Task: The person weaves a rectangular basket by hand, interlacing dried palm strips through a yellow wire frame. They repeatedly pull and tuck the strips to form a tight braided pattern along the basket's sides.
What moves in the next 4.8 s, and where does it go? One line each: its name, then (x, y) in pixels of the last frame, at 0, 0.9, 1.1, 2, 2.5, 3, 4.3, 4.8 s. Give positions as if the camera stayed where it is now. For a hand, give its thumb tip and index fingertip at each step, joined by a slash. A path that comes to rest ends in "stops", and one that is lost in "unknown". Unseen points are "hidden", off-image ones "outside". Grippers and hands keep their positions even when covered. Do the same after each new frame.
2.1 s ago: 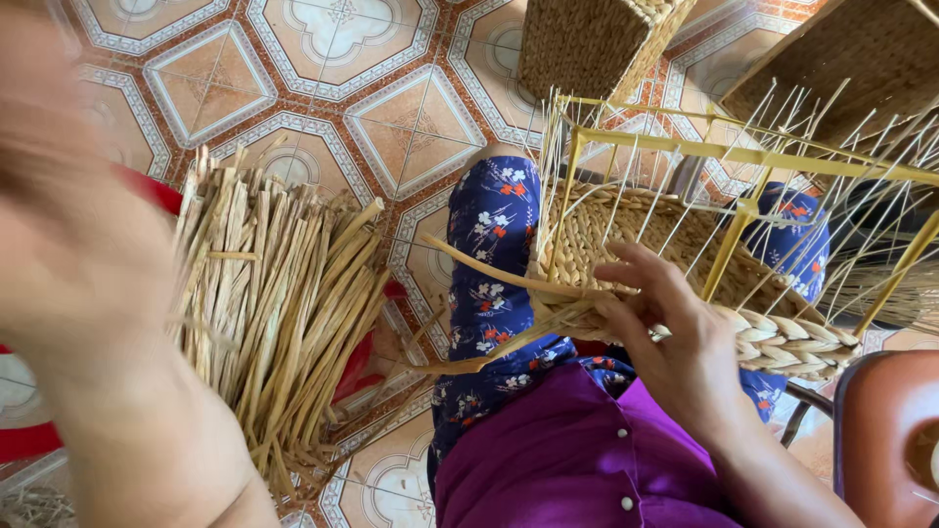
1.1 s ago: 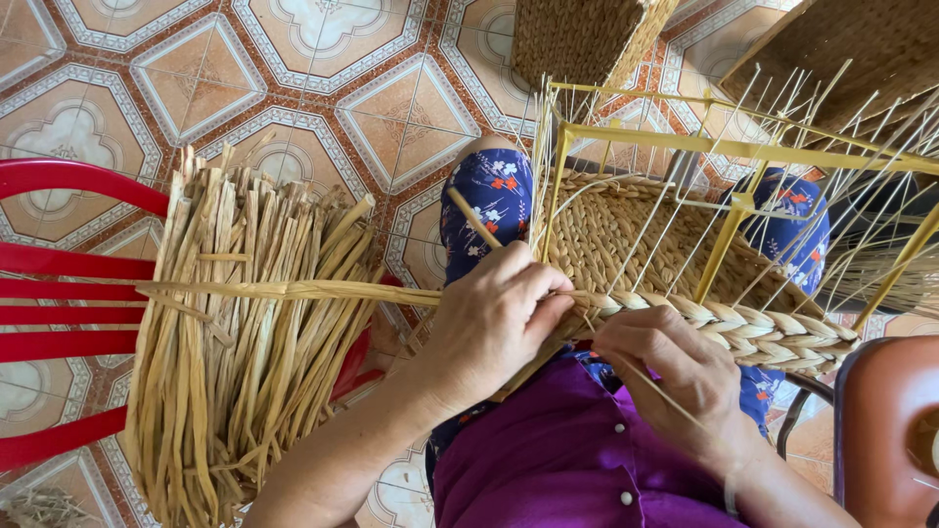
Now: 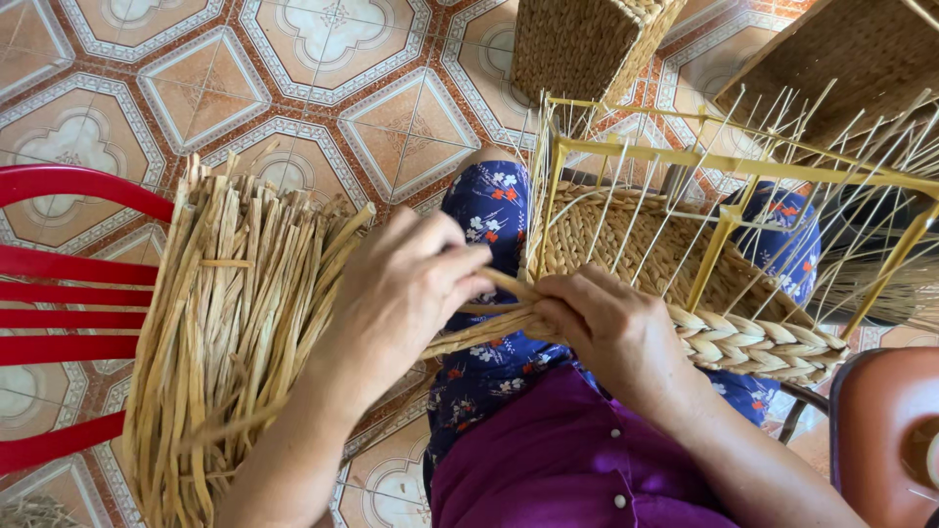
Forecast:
rectangular woven basket with yellow wire frame: (693, 255) (703, 260) (697, 260) (678, 245) (702, 250) (699, 246) (595, 205) (608, 185)
long dried palm strip: (440, 346) (329, 379) (375, 351) (451, 341) hidden hidden (539, 318) (641, 294)
short dried palm strip: (502, 280) (422, 256) (457, 184) (448, 268) (487, 266) (498, 269) (634, 346) (710, 285)
left hand: (486, 287)/(478, 263) (518, 255)/(539, 247) (531, 252)/(557, 247) (386, 224)/(412, 232) (519, 337)/(494, 316) (505, 288)/(505, 274) (462, 204)/(444, 179) (693, 309)/(702, 291)
right hand: (542, 308)/(548, 287) (556, 280)/(564, 264) (549, 285)/(550, 273) (839, 313)/(829, 302) (591, 299)/(586, 270) (547, 286)/(546, 270) (749, 260)/(741, 239) (747, 254)/(751, 230)

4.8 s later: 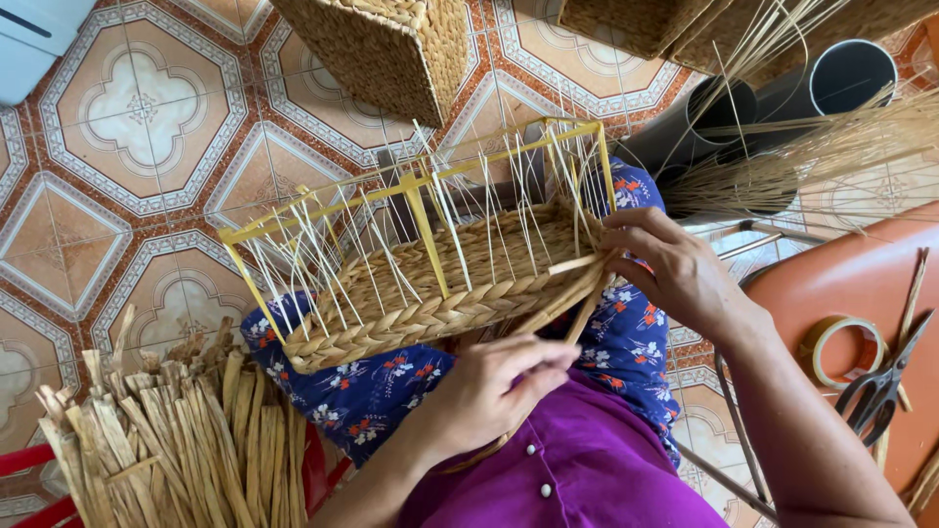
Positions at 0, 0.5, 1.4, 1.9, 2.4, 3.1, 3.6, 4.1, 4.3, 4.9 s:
long dried palm strip: (536, 323) (446, 287) (439, 370) hidden hidden (503, 344) (466, 320) (426, 294) (487, 355) (398, 348)
short dried palm strip: (575, 330) (574, 328) (573, 325) (504, 268) (430, 209) (523, 317) hidden hidden hidden hidden
left hand: (558, 379)/(566, 347) (593, 273)/(596, 237) (573, 271)/(560, 260) (553, 291)/(558, 279) (574, 263)/(566, 251) (513, 271)/(503, 268) (546, 275)/(544, 263) (550, 273)/(557, 254) (564, 257)/(558, 257) (519, 285)/(511, 273)
right hand: (608, 266)/(601, 239) (613, 245)/(619, 232) (607, 241)/(613, 239) (616, 252)/(612, 237) (585, 254)/(587, 246) (584, 257)/(582, 249) (586, 267)/(578, 242) (573, 260)/(574, 243) (584, 254)/(584, 239) (565, 257)/(565, 254)

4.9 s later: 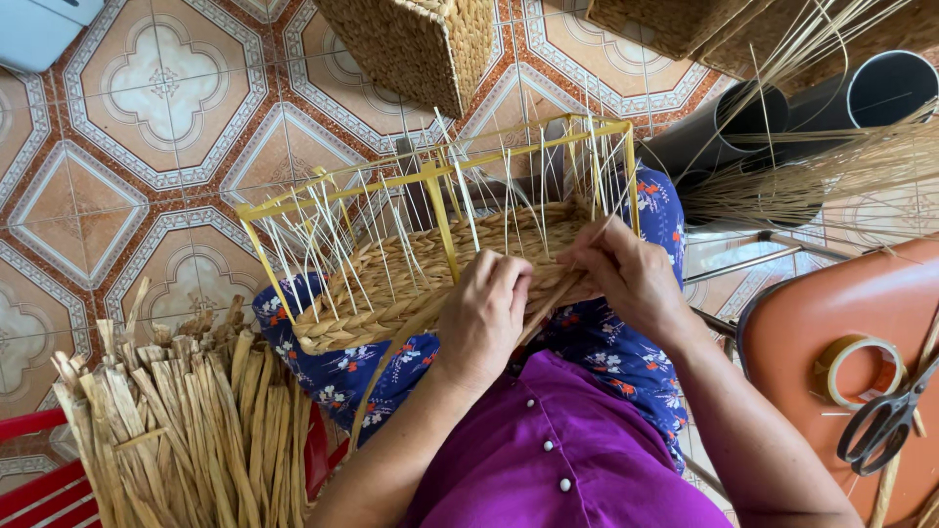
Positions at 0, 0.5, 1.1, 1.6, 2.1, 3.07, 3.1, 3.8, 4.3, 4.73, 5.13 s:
long dried palm strip: (403, 334) hidden hidden (512, 328) (499, 269) (440, 296) (440, 299) (365, 345) (355, 385) (434, 342) (502, 304)
short dried palm strip: hidden hidden (558, 181) hidden hidden hidden hidden hidden (482, 226) (481, 258) (445, 272)
left hand: (530, 278)/(523, 266) (518, 296)/(528, 283) (566, 256)/(559, 257) (514, 315)/(495, 272) (491, 286)/(478, 262) (534, 246)/(549, 235) (533, 256)/(548, 235) (490, 321)/(505, 276) (513, 277)/(487, 272) (529, 294)/(528, 287) (468, 322)/(443, 272)
right hand: (579, 253)/(579, 249) (569, 274)/(566, 251) (577, 252)/(574, 242) (558, 253)/(563, 243) (535, 277)/(533, 257) (560, 249)/(553, 240) (556, 252)/(549, 242) (554, 247)/(557, 234) (527, 265)/(528, 250) (534, 263)/(528, 250) (525, 261)/(528, 254)

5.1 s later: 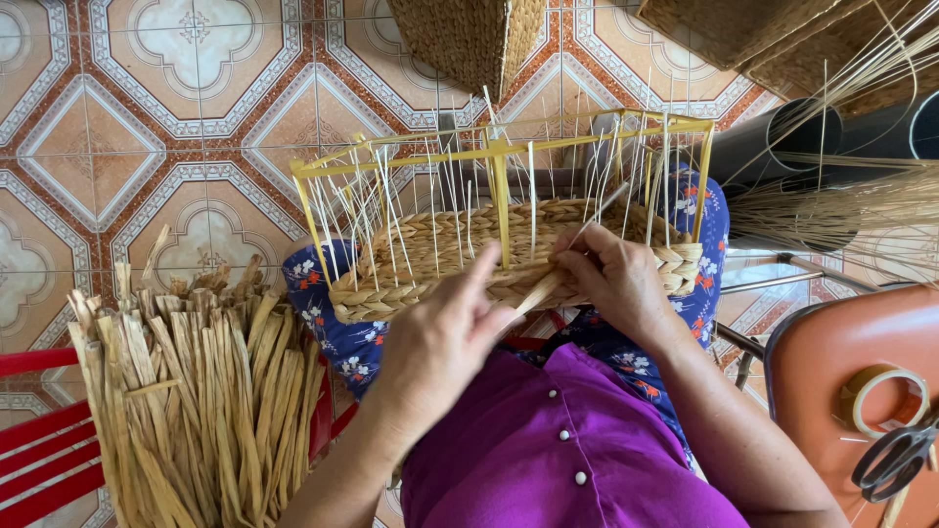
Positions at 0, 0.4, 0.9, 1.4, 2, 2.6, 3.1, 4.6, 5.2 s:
rectangular woven basket with yellow wire frame: (506, 220) (505, 220) (513, 218) (513, 215) (507, 214) (514, 219) (526, 222) (556, 219) (558, 219)
long dried palm strip: (536, 296) (449, 242) (314, 157) (268, 291) (365, 302) (445, 311) (438, 343) (368, 304) (417, 282)
short dried palm strip: (484, 257) (449, 266) hidden hidden hidden hidden hidden hidden hidden
left hand: (502, 310)/(485, 256) (504, 294)/(522, 277) (544, 236)/(542, 227) (488, 283)/(482, 266) (487, 282)/(487, 258) (503, 224)/(500, 181) (339, 271)/(327, 248) (516, 282)/(499, 274) (526, 244)/(525, 247)
right hand: (563, 256)/(566, 249) (551, 278)/(547, 247) (563, 254)/(564, 240) (541, 265)/(537, 251) (522, 273)/(522, 251) (519, 251)/(522, 247) (735, 221)/(733, 203) (532, 267)/(539, 254) (552, 262)/(548, 246)

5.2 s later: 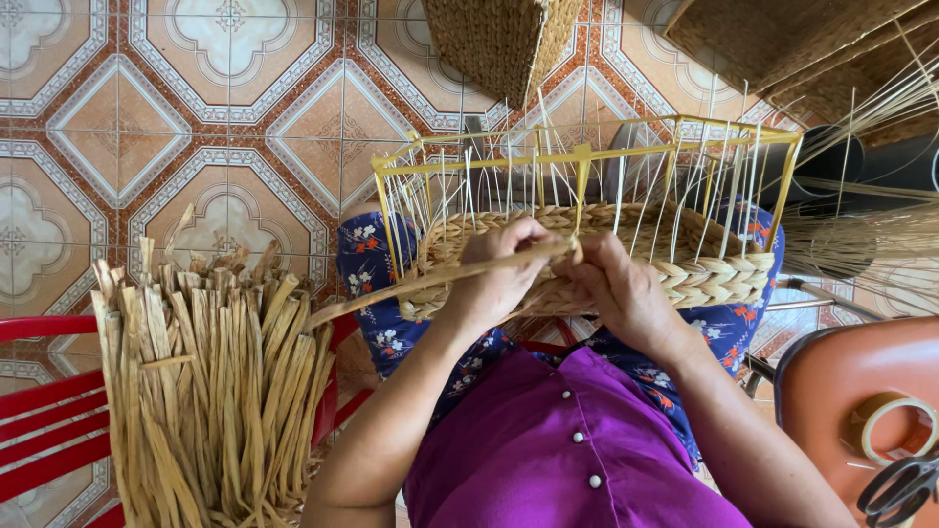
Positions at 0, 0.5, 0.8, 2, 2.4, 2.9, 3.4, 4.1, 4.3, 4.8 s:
rectangular woven basket with yellow wire frame: (584, 223) (581, 218) (583, 220) (580, 221) (588, 224) (598, 224) (598, 226) (603, 224) stops
long dried palm strip: (440, 276) (451, 274) (432, 277) hidden hidden (494, 344) (467, 363) stops
left hand: (552, 245)/(550, 249) (574, 264)/(567, 243) (548, 264)/(558, 248) (508, 281)/(512, 274) (527, 254)/(532, 255) (511, 286)/(495, 285) (314, 276)/(289, 262) (245, 308)/(248, 309) (255, 302)/(245, 302) (255, 288)/(250, 288)
right hand: (576, 265)/(573, 248) (584, 258)/(580, 243) (576, 255)/(573, 244) (542, 281)/(540, 262) (553, 268)/(553, 256) (542, 271)/(541, 259) (642, 268)/(632, 248) (636, 271)/(623, 259) stops

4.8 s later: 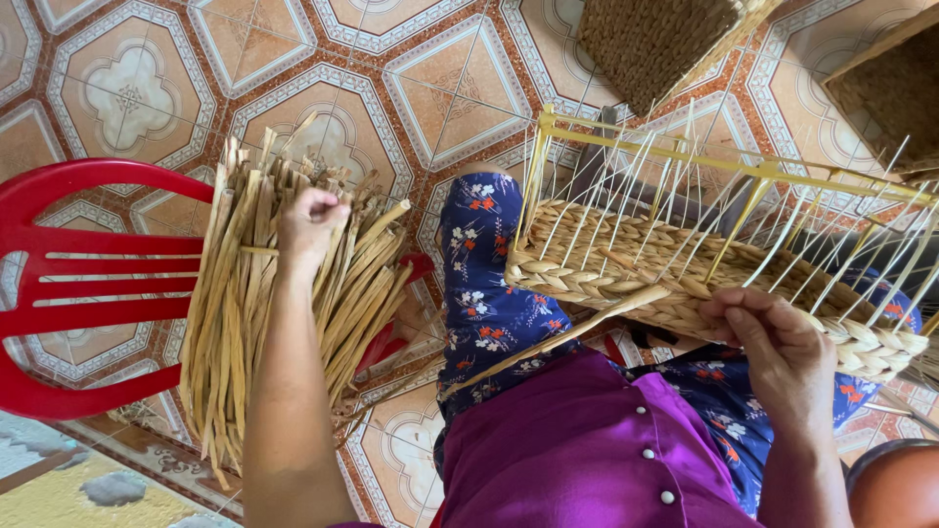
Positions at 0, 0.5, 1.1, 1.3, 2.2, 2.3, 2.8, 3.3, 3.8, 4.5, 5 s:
rectangular woven basket with yellow wire frame: (719, 254) (710, 249) (722, 252) (721, 254) (723, 256) (723, 255) (718, 260) (720, 259) (680, 277) (654, 280) (651, 289)
long dried palm strip: (550, 343) (550, 343) (566, 344) (563, 345) (530, 268) (526, 259) (507, 216) hidden hidden hidden hidden
dried palm strip: (326, 213) (368, 239) (443, 286) (441, 286) (437, 297) (409, 303) (416, 309) (426, 346) (446, 319) (376, 256) (457, 271)
left hand: (344, 212)/(340, 211) (366, 128)/(355, 71) (641, 297)/(642, 283) (641, 302)/(641, 280) (593, 300)/(614, 281) (587, 288)/(591, 284) (620, 268)/(636, 255) (590, 279)/(590, 260) (583, 321)/(581, 285) (544, 295)/(539, 292) (543, 292)/(551, 284)
right hand: (736, 313)/(723, 297) (703, 305)/(699, 287) (673, 313)/(686, 309) (671, 324)/(682, 319) (689, 270)/(689, 266) (646, 292)/(654, 271) (643, 281)/(646, 272) (625, 284)/(625, 278) (608, 279)/(614, 273) (570, 310)/(566, 290) (569, 285)/(575, 278)

